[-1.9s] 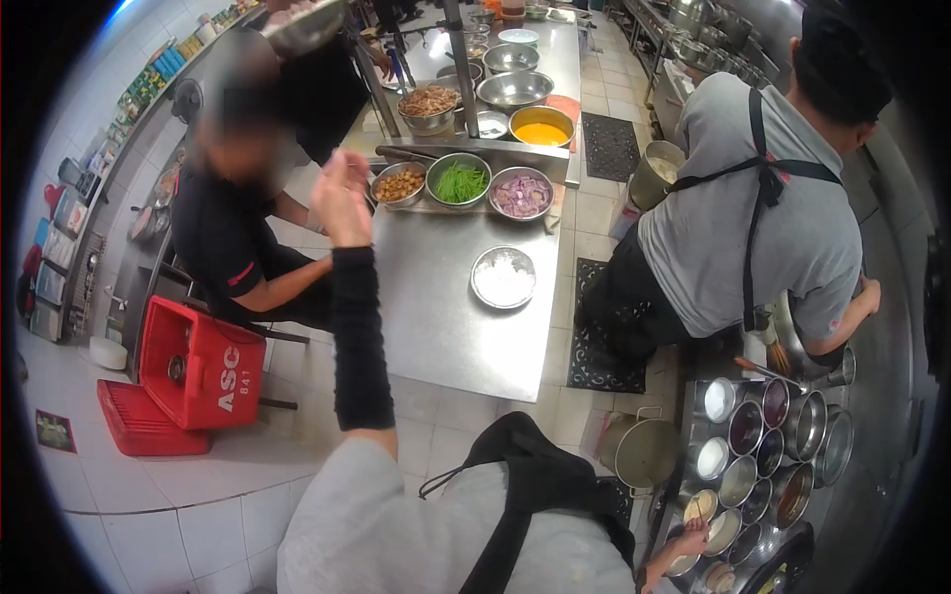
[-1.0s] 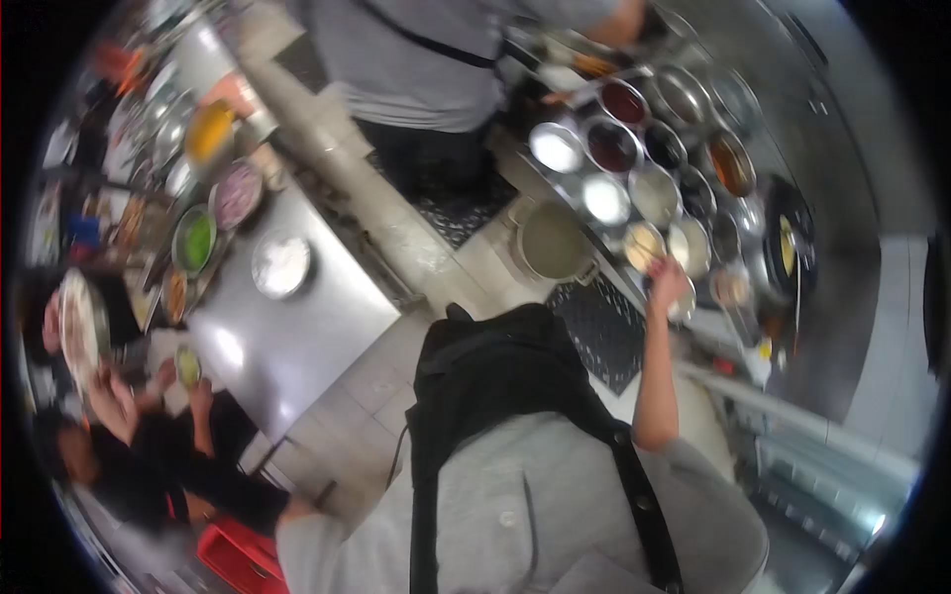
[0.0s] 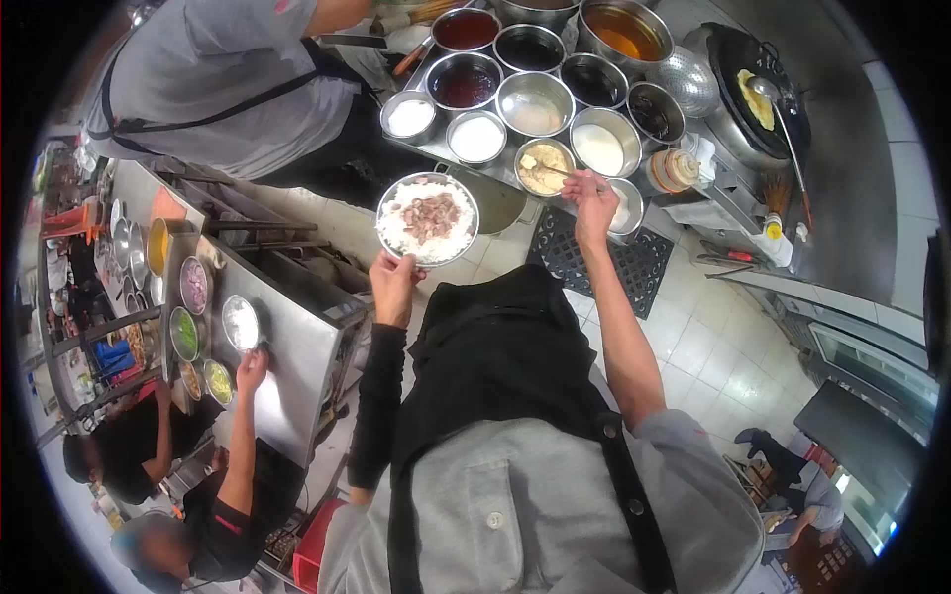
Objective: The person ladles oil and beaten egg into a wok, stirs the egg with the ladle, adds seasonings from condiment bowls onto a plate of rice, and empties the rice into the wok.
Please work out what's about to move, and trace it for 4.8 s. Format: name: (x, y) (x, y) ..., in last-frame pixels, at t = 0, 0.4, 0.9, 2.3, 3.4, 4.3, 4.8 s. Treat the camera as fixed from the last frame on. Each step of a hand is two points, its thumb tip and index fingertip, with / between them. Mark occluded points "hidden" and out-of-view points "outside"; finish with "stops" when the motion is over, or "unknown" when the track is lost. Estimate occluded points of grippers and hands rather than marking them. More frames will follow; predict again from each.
metal plate of rice and meat: (426, 220) (460, 205) (455, 207) (386, 196) (332, 194) (649, 187) (778, 178)
small metal seasoning spoon: (547, 168) (555, 163) (484, 133) (411, 117) (352, 150) (666, 218) hidden
left hand: (411, 255)/(409, 252) (442, 240)/(438, 236) (439, 243)/(435, 240) (388, 231)/(386, 225) (347, 224)/(341, 226) (575, 231)/(568, 204) (770, 205)/(751, 180)
right hand: (589, 171)/(575, 172) (606, 171)/(590, 171) (511, 124)/(500, 130) (440, 103)/(432, 111) (409, 126)/(401, 133) (718, 234)/(714, 236) (733, 238)/(728, 235)

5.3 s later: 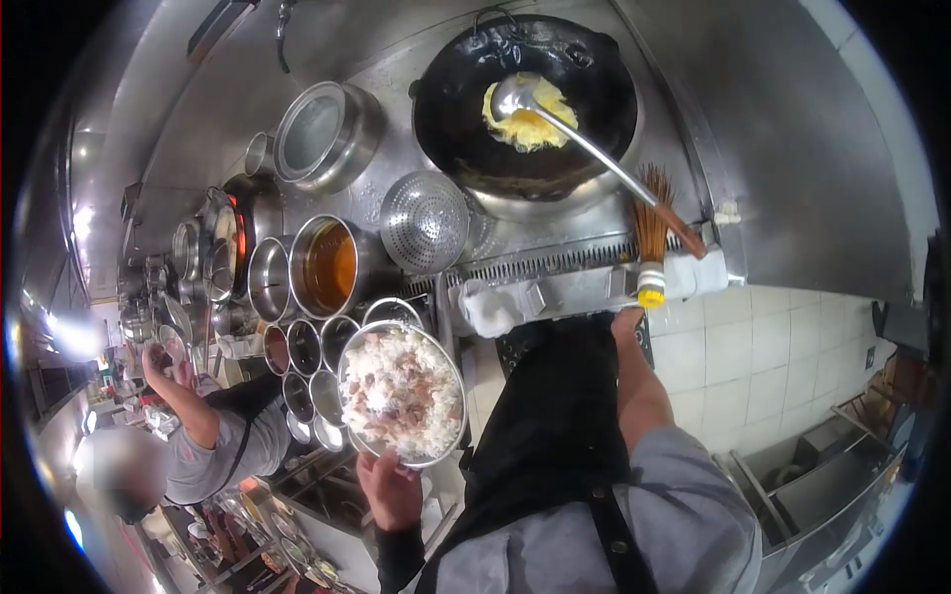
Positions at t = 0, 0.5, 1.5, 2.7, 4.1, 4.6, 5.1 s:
metal plate of rice and meat: (401, 394) (432, 350) (510, 324) stops
long metal ladle: (587, 148) (583, 140) (554, 145) (595, 130) (600, 178) (558, 147) (594, 122)
left hand: (388, 457)/(384, 425) (426, 444)/(420, 405) (499, 385)/(494, 383) (504, 390)/(497, 380) (505, 379)/(500, 379) (504, 378)/(499, 378) (503, 380)/(499, 387)
right hand: (633, 293)/(629, 288) (661, 279)/(657, 231) (596, 217)/(594, 191) (656, 196)/(657, 188) (691, 270)/(678, 226) (615, 223)/(615, 211) (654, 202)/(653, 182)

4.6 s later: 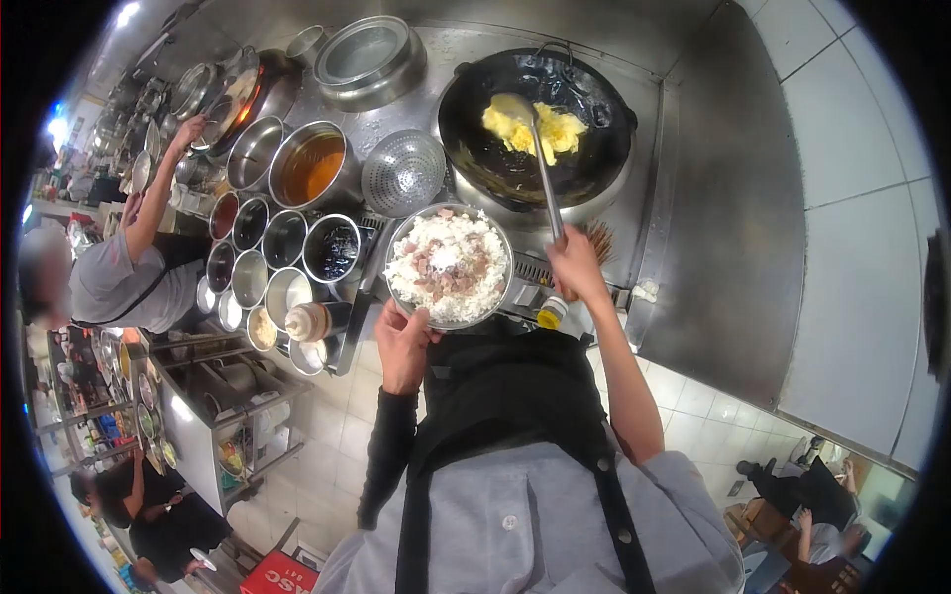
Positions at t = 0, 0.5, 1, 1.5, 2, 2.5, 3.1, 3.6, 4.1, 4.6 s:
metal plate of rice and meat: (449, 267) (446, 267) (444, 268) (445, 268) (443, 271) (445, 269) (446, 268) (447, 269) (442, 261) (480, 130)
long metal ladle: (544, 175) (581, 172) (541, 212) (582, 155) (556, 186) (616, 170) (576, 205) (621, 182) (614, 218) (618, 199)
left hand: (423, 307)/(419, 306) (420, 309)/(415, 313) (422, 311)/(417, 316) (421, 310)/(416, 308) (422, 317)/(420, 305) (422, 312)/(419, 300) (421, 314)/(419, 298) (420, 311)/(418, 302) (414, 296)/(408, 306) (467, 138)/(453, 145)
right hand: (553, 245)/(558, 238) (590, 246)/(597, 234) (579, 306)/(581, 293) (578, 214)/(579, 211) (593, 290)/(590, 274) (608, 240)/(610, 243) (618, 314)/(613, 301) (605, 250)/(606, 252) (609, 337)/(613, 313) (621, 285)/(618, 289)

